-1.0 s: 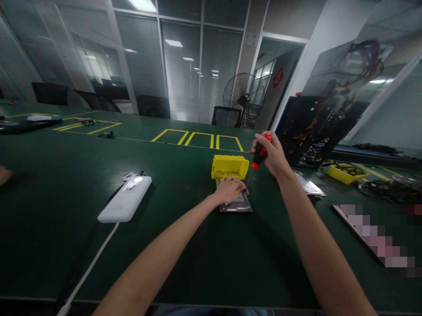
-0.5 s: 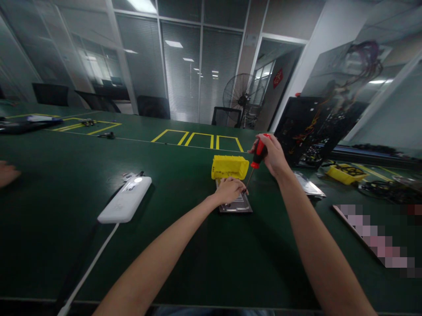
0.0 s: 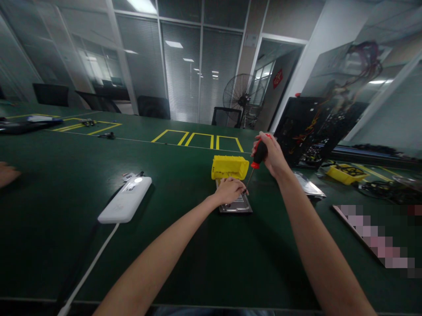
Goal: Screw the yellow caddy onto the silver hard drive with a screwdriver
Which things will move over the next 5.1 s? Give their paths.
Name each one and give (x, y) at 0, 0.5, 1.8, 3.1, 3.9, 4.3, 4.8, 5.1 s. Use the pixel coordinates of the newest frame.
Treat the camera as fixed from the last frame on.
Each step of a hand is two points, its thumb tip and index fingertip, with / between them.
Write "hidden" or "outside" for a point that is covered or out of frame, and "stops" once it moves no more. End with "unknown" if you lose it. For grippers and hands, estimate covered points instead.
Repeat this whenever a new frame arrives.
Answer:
red and black screwdriver: (258, 159) (258, 159) (278, 181) (254, 180) stops
right hand: (261, 135)/(259, 138) (252, 141)/(260, 140) (272, 162)/(276, 161) (223, 171)/(220, 169) (224, 172)/(221, 170) (221, 174)/(218, 170) (221, 174)/(218, 170) (217, 175)/(218, 171)

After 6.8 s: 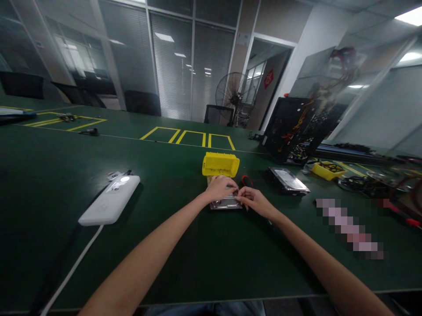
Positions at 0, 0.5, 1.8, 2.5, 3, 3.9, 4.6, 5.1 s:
tiny metal screw: (236, 198) (238, 206) (239, 208) (242, 206) stops
left hand: (236, 188)/(238, 190) (236, 187)/(238, 192) (237, 189)/(238, 189) (238, 184)/(235, 187) (243, 198)/(244, 189) (244, 211)/(244, 205) stops
right hand: (236, 198)/(238, 199) (240, 208)/(241, 207) (241, 210)/(241, 207) (245, 208)/(242, 205) (245, 209)/(241, 207) (245, 209)/(240, 208) (247, 209)/(242, 209) (247, 205)/(242, 204)

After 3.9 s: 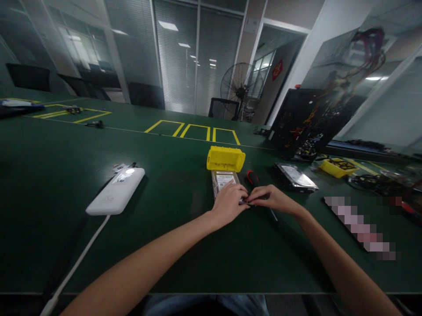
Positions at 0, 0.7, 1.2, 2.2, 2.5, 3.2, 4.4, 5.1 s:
red and black screwdriver: (255, 183) (255, 183) (255, 183) (300, 142) (272, 158) (267, 160) (267, 162) (265, 164)
right hand: (252, 205)/(246, 203) (253, 204)/(248, 204) (253, 200)/(248, 199) (298, 137)/(299, 136) (269, 157)/(272, 148) (265, 159)/(267, 153) (263, 162)/(265, 157) (263, 162)/(260, 157)

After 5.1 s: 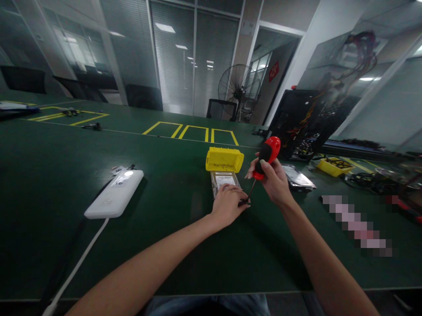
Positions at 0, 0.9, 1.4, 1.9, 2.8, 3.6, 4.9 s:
right hand: (261, 163)/(258, 157) (258, 164)/(260, 161) (258, 165)/(257, 160) (265, 160)/(253, 157) (260, 162)/(254, 161) (263, 160)/(251, 164) (258, 164)/(259, 163)

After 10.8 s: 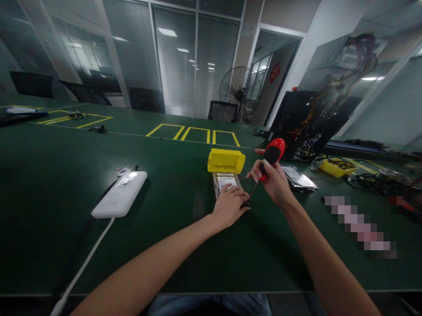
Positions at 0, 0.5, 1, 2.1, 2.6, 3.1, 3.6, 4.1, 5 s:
left hand: (250, 208)/(250, 201) (252, 206)/(251, 201) (250, 205)/(250, 202) (251, 206)/(250, 197) (249, 207)/(250, 198) (248, 208)/(238, 185) (254, 209)/(245, 186) stops
right hand: (263, 163)/(259, 157) (268, 162)/(264, 151) (269, 160)/(260, 154) (260, 165)/(258, 154) stops

